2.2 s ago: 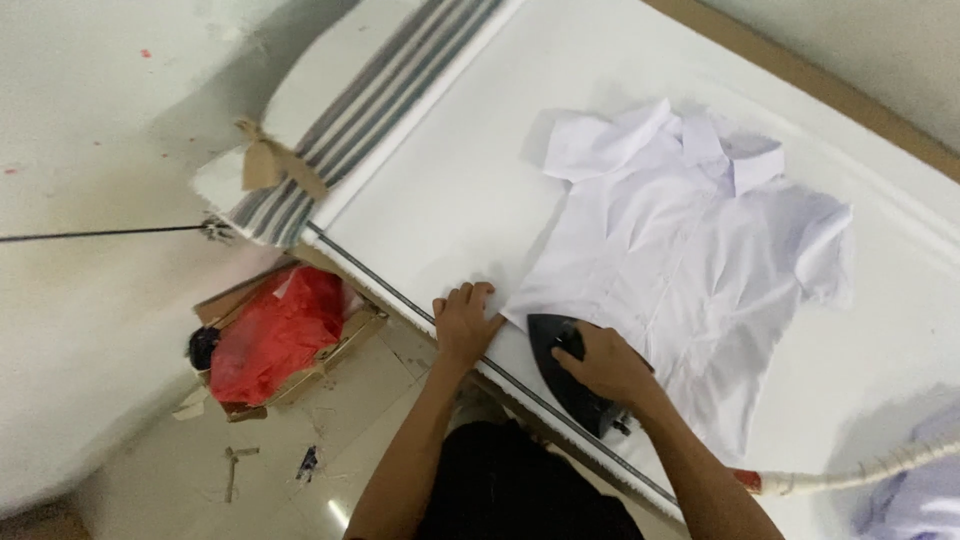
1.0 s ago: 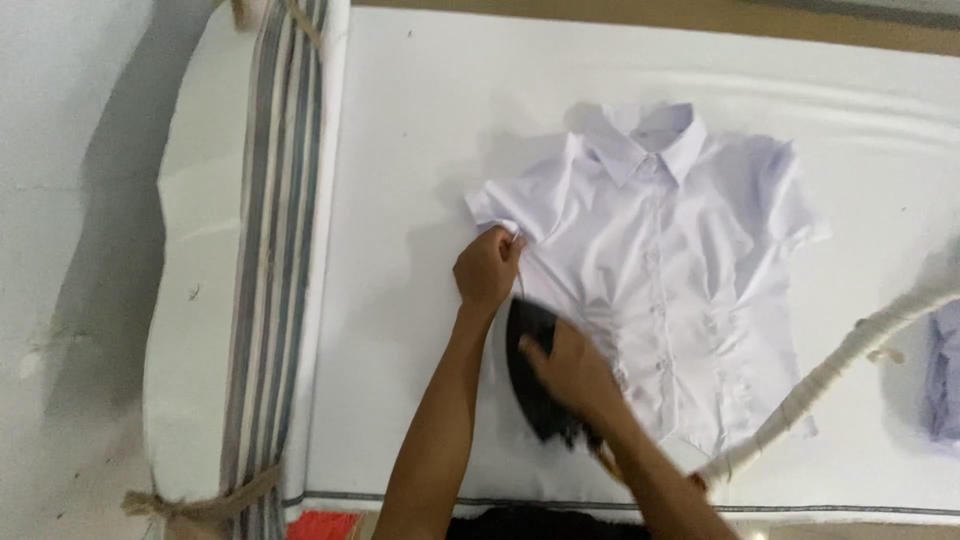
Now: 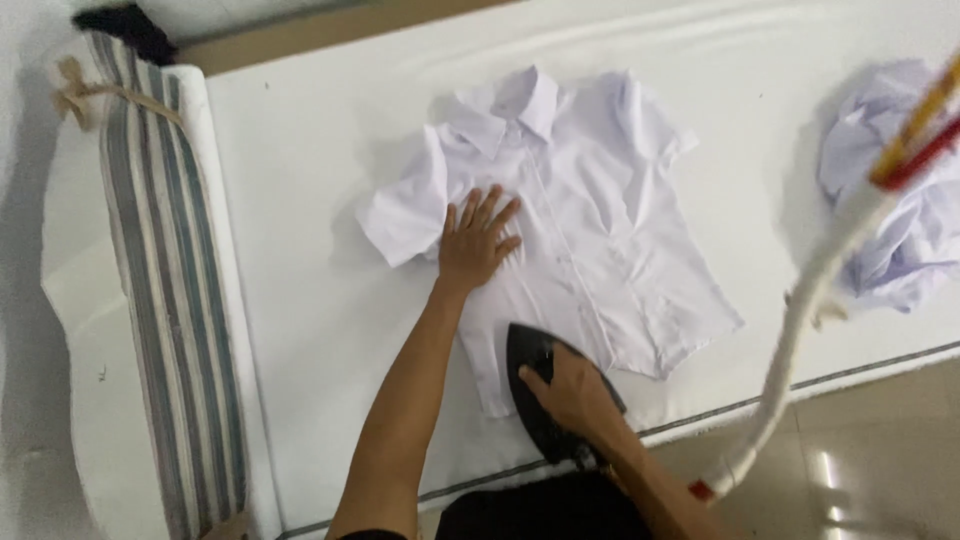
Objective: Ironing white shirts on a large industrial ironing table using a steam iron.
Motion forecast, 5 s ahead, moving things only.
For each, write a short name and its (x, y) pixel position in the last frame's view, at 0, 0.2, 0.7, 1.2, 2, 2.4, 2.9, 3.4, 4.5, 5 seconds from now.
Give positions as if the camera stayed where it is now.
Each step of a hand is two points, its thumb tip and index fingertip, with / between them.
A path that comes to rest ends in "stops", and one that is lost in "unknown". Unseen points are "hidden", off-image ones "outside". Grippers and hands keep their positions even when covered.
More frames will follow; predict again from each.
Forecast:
black steam iron: (555, 393) (569, 407) (629, 314) (743, 264) (771, 208) stops
white short-sleeved shirt: (552, 247) (552, 247) (552, 247) (552, 247) (561, 291) (575, 403) (599, 484) outside hidden hidden
left hand: (516, 236)/(518, 201) (519, 237)/(517, 202) (618, 367)/(625, 354) (627, 359)/(622, 347) (472, 425)/(464, 431) (507, 451)/(489, 433) (595, 444)/(599, 424) outside (751, 431)/(752, 405) (850, 294)/(852, 263)
right hand: (522, 366)/(555, 370) (540, 391)/(569, 391) (610, 288)/(629, 272) (737, 228)/(749, 235) (725, 352)/(738, 358) (688, 376)/(690, 364) outside outside outside (852, 328)/(853, 309)

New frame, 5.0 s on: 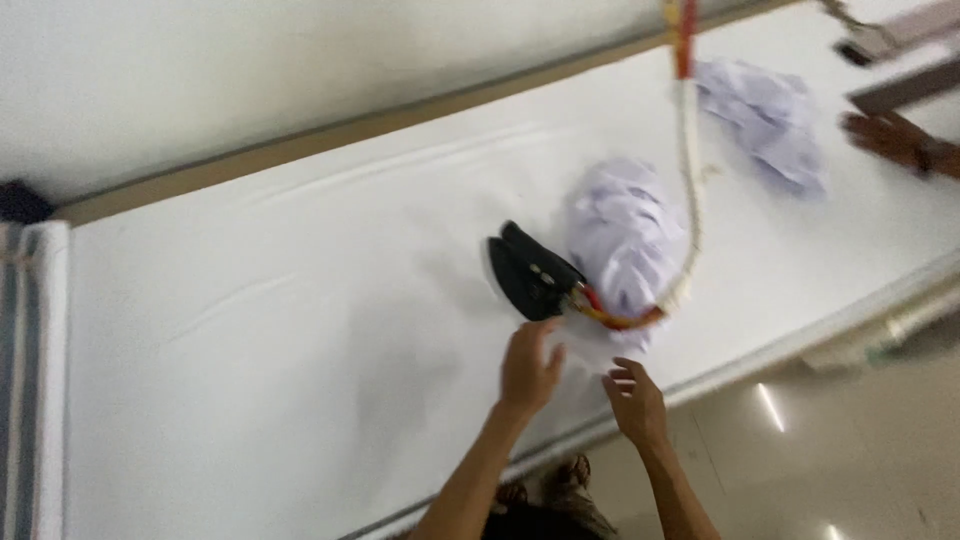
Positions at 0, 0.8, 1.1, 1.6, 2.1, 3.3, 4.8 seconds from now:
black steam iron: (530, 274) (442, 212) (436, 217) stops
white short-sleeved shirt: (624, 240) (618, 243) (551, 333) (381, 393) (369, 393) (314, 431) (440, 360)
left hand: (560, 346)/(559, 320) (487, 187)/(471, 173) (517, 347)/(516, 340) (365, 454)/(380, 459) (314, 406)/(314, 402) (147, 466)/(131, 477) (312, 474)/(304, 477)
right hand: (607, 379)/(614, 362) (583, 334)/(589, 320) (512, 423)/(493, 423) (526, 375)/(548, 358) (393, 356)/(402, 352) (424, 402)/(428, 359) (558, 302)/(561, 299)

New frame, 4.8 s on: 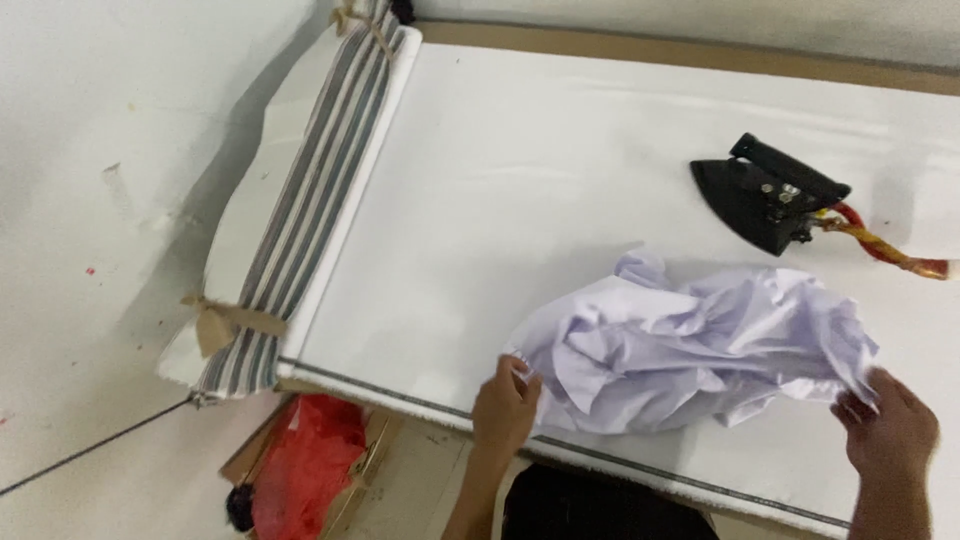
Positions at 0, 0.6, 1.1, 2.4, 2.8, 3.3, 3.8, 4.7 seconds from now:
white short-sleeved shirt: (693, 348) (811, 408) outside outside outside outside outside outside
left hand: (539, 377)/(527, 373) (722, 425)/(714, 450) outside outside outside outside outside outside
right hand: (871, 371)/(872, 369) outside outside outside outside outside outside outside

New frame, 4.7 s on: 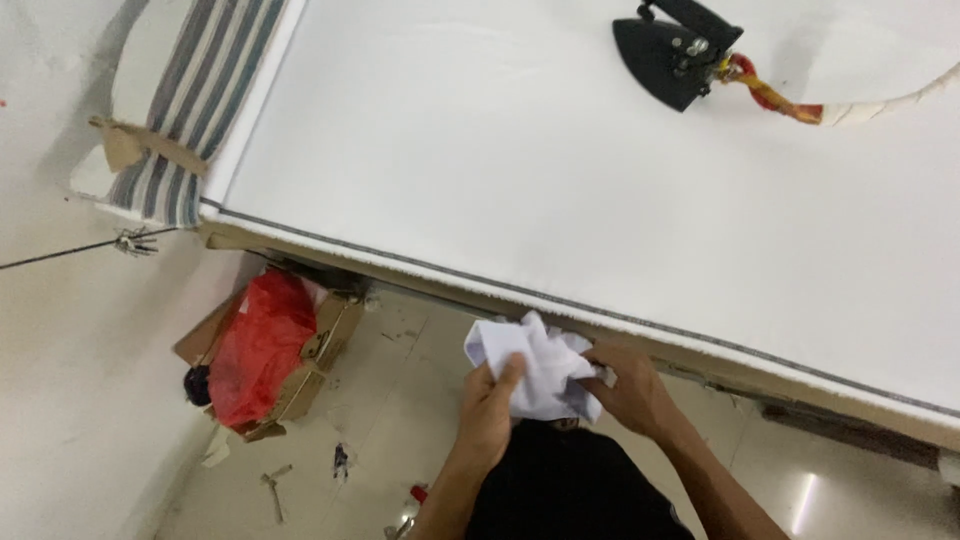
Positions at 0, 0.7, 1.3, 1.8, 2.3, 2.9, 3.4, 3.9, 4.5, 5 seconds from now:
black steam iron: (674, 52) (674, 52) (674, 52) (674, 52) (674, 52) (674, 52) (674, 52) (658, 57) (609, 182) (549, 132)
white short-sleeved shirt: (533, 369) (434, 335) (471, 245) (471, 227) (467, 230) (474, 231) (477, 227) (462, 228) (462, 228) (473, 231)
left hand: (517, 359)/(533, 354) (299, 197)/(289, 257) (494, 111)/(479, 132) (489, 78)/(487, 101) (494, 73)/(483, 95) (496, 90)/(484, 103) (510, 79)/(484, 84) (590, 197)/(570, 157) (537, 163)/(525, 138) (484, 101)/(475, 101)
right hand: (579, 377)/(575, 369) (627, 372)/(615, 334) (619, 201)/(651, 204) (628, 188)/(658, 164) (603, 177)/(631, 158) (642, 185)/(648, 195) (669, 149)/(681, 155) (649, 20)/(670, 36) (579, 140)/(618, 153) (513, 84)/(543, 92)

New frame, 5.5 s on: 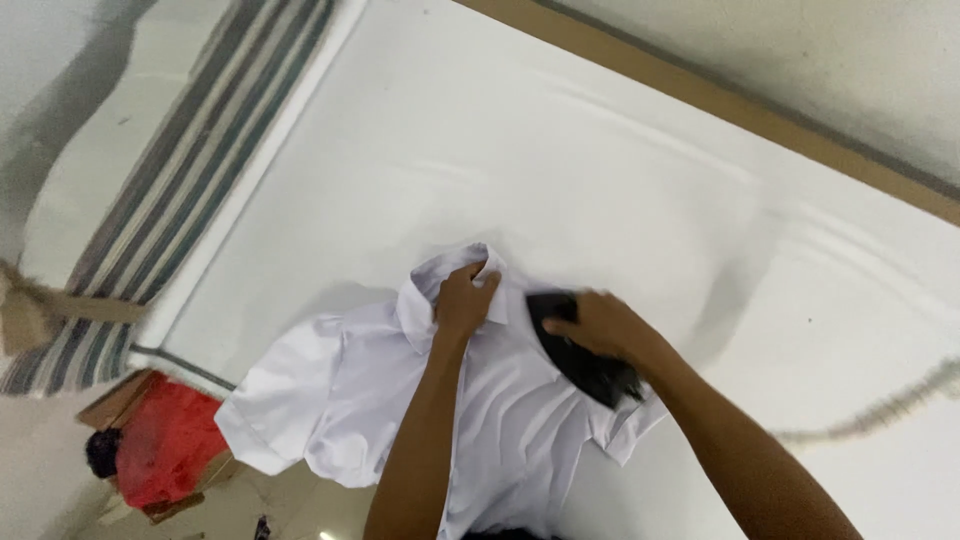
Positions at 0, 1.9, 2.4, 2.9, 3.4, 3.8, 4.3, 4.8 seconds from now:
black steam iron: (582, 348) (776, 321) (776, 321) (776, 321) (761, 301) (647, 368) (565, 379) (488, 410)
white short-sleeved shirt: (458, 402) outside (655, 480) (662, 480) (659, 458) (620, 453) (648, 471) (642, 466)
left hand: (496, 270)/(483, 262) outside (496, 382)/(479, 365) (516, 417)/(483, 406) (527, 437)/(485, 395) (527, 457)/(472, 399) (514, 469)/(494, 456) (512, 488)/(502, 481)

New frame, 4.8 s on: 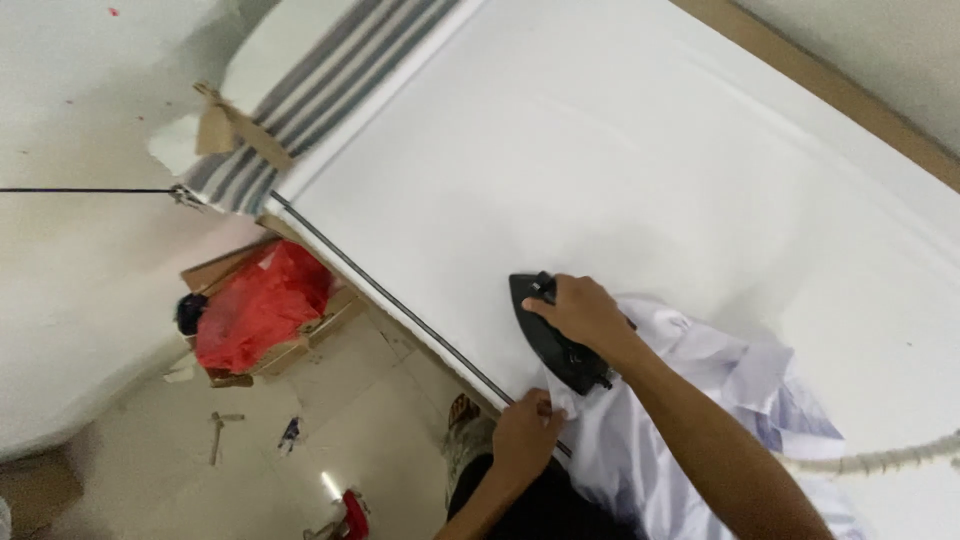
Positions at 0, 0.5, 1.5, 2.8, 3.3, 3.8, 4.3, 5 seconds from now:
black steam iron: (557, 332) (552, 363) (740, 244) (765, 227) stops
white short-sleeved shirt: (690, 435) (713, 435) (713, 435) (623, 468) (611, 375) (606, 377) (629, 386) (620, 346)
left hand: (560, 411)/(550, 405) (508, 370)/(500, 372) (653, 317)/(647, 301) (474, 297)/(475, 283) (493, 341)/(476, 329) (461, 360)/(445, 352) (617, 290)/(618, 278) (648, 266)/(645, 245)
right hand: (525, 301)/(558, 297) (515, 335)/(548, 337) (717, 212)/(747, 208) (880, 537)/outside (673, 478)/(672, 495) (664, 516)/(685, 539) (737, 354)/(745, 348) (692, 296)/(705, 285)

